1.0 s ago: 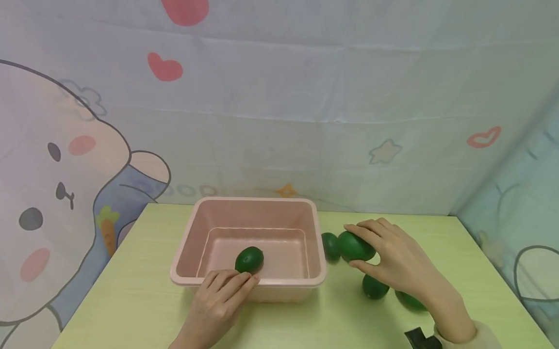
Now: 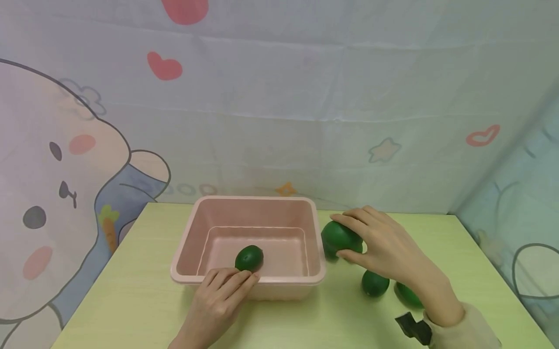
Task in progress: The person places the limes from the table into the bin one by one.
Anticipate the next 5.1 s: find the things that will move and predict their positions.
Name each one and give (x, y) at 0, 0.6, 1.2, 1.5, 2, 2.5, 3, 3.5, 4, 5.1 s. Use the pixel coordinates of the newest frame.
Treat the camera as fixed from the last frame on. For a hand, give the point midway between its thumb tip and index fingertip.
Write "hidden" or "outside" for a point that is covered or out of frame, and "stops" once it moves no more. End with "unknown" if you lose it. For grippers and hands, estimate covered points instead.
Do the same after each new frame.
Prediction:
green lime: (341, 238) (331, 228) (315, 221) (307, 216) (291, 211) (275, 206) (258, 203) (241, 206) (232, 211) hidden
right hand: (330, 232) (318, 224) (305, 218) (298, 215) (284, 210) (269, 206) (254, 203) (238, 207) (229, 210) unknown

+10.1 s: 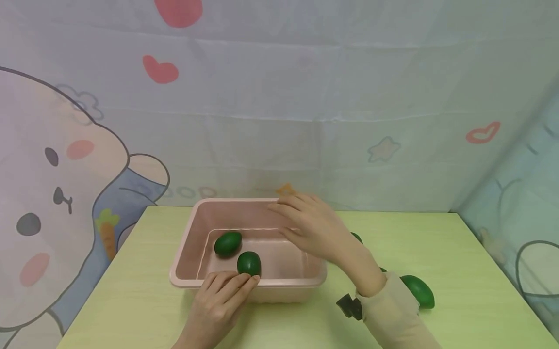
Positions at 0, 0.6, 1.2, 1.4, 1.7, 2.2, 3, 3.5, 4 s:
right hand: (273, 215) (283, 222) (299, 230) (305, 232) (316, 236) (334, 244) (355, 255) (372, 255) (384, 259)

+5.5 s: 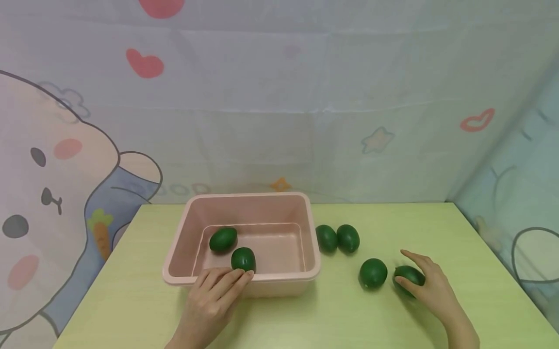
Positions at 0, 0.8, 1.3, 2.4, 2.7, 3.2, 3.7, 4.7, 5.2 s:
green lime: (410, 279) (409, 279) (411, 280) (413, 277) (415, 274) (416, 271) (414, 264) (406, 247) (399, 239)
right hand: (388, 258) (386, 264) (388, 267) (392, 265) (394, 263) (396, 260) (395, 255) (385, 237) (378, 230)

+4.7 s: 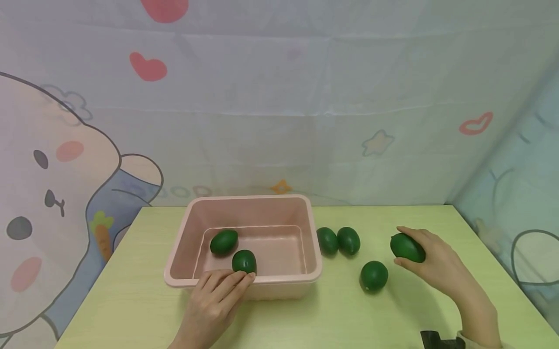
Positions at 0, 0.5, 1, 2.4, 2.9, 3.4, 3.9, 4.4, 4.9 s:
green lime: (408, 248) (401, 240) (388, 231) (346, 216) (331, 211) (315, 205) (302, 201) (284, 198) (267, 195)
right hand: (385, 239) (379, 232) (369, 225) (330, 213) (316, 208) (301, 205) (288, 201) (274, 198) (259, 197)

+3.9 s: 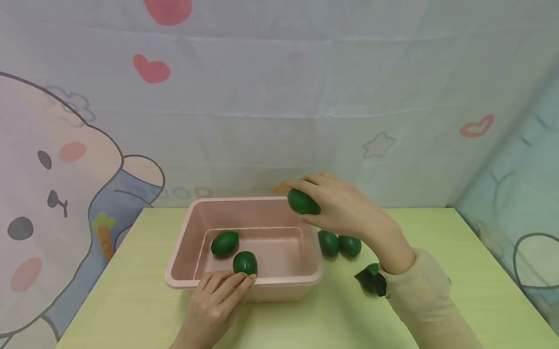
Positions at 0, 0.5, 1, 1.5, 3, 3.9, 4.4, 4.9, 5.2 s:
green lime: (304, 202) (283, 201) (268, 196) (254, 200) (246, 219) (282, 263) stops
right hand: (289, 202) (276, 199) (261, 198) (250, 200) (248, 218) (254, 219) (256, 221) (257, 216) (259, 216)

